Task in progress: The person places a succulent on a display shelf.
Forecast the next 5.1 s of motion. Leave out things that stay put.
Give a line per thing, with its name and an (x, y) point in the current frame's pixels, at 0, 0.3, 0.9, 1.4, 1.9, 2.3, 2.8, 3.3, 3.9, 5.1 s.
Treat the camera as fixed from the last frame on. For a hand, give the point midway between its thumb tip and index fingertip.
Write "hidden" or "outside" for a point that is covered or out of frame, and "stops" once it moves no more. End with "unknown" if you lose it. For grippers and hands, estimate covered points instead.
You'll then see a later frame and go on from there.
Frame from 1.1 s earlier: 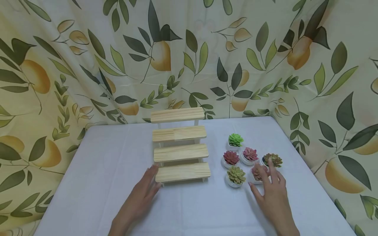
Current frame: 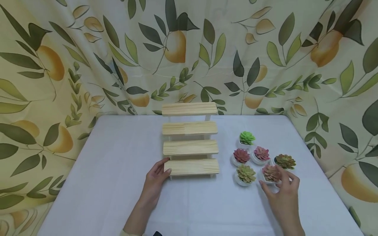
dusty pink succulent in square white pot: (270, 176) (271, 176) (271, 175) (275, 174) (272, 167) (264, 154) (249, 141) (234, 125) (208, 111) (182, 100)
right hand: (275, 174) (275, 174) (276, 173) (279, 171) (276, 165) (268, 153) (253, 139) (238, 124) (214, 111) (187, 100)

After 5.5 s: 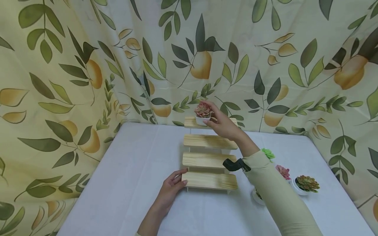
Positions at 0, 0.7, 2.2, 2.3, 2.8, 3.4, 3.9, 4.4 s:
pale green succulent in round white pot: (258, 196) (258, 196) (258, 196) (258, 196) (258, 196) (267, 190) stops
right hand: (209, 111) (217, 111) (265, 169) (267, 172) (275, 187) (274, 193) (269, 192) (268, 192)

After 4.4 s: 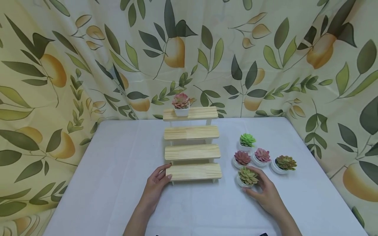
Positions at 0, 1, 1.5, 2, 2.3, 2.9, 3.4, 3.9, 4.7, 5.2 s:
pale green succulent in round white pot: (247, 178) (249, 173) (242, 149) (226, 118) (219, 105) (210, 104) stops
right hand: (250, 177) (254, 172) (247, 149) (233, 117) (224, 106) (215, 104) (213, 104) (212, 104) (226, 112) (239, 128)

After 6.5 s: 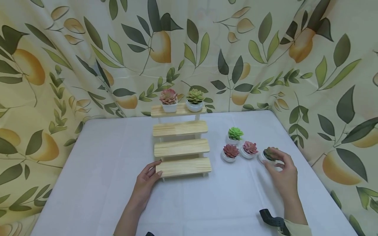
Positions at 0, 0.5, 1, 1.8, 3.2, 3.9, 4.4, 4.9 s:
brownish green succulent in round white pot: (269, 156) (269, 156) (269, 156) (268, 156) (254, 147) (224, 144) (203, 139) (185, 135)
right hand: (273, 155) (278, 156) (276, 156) (274, 155) (259, 146) (231, 143) (209, 139) (191, 134)

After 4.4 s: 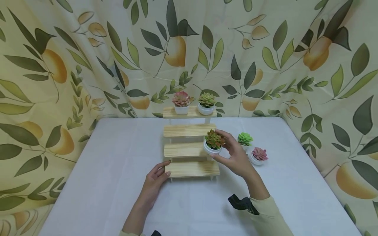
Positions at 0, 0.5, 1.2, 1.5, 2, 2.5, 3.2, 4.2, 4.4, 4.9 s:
brownish green succulent in round white pot: (214, 142) (196, 137) (180, 128) (180, 127) stops
right hand: (219, 142) (202, 137) (185, 128) (185, 127) (185, 125) (185, 125) (185, 125) (224, 139) (234, 143) (258, 153)

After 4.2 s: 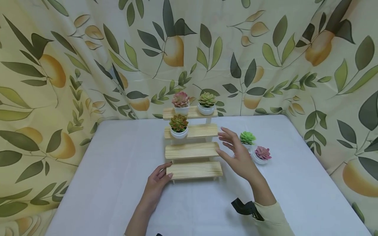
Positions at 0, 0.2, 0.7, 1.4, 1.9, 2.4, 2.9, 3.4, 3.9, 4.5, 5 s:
pink succulent in round white pot: (262, 155) (262, 155) (262, 155) (262, 155) (262, 155) (262, 154) (262, 155) (262, 155) (264, 154) (258, 152) (247, 151)
right hand: (225, 139) (235, 142) (261, 152) (277, 154) (269, 154) (267, 153) (265, 153) (266, 154) (268, 153) (262, 151) (249, 149)

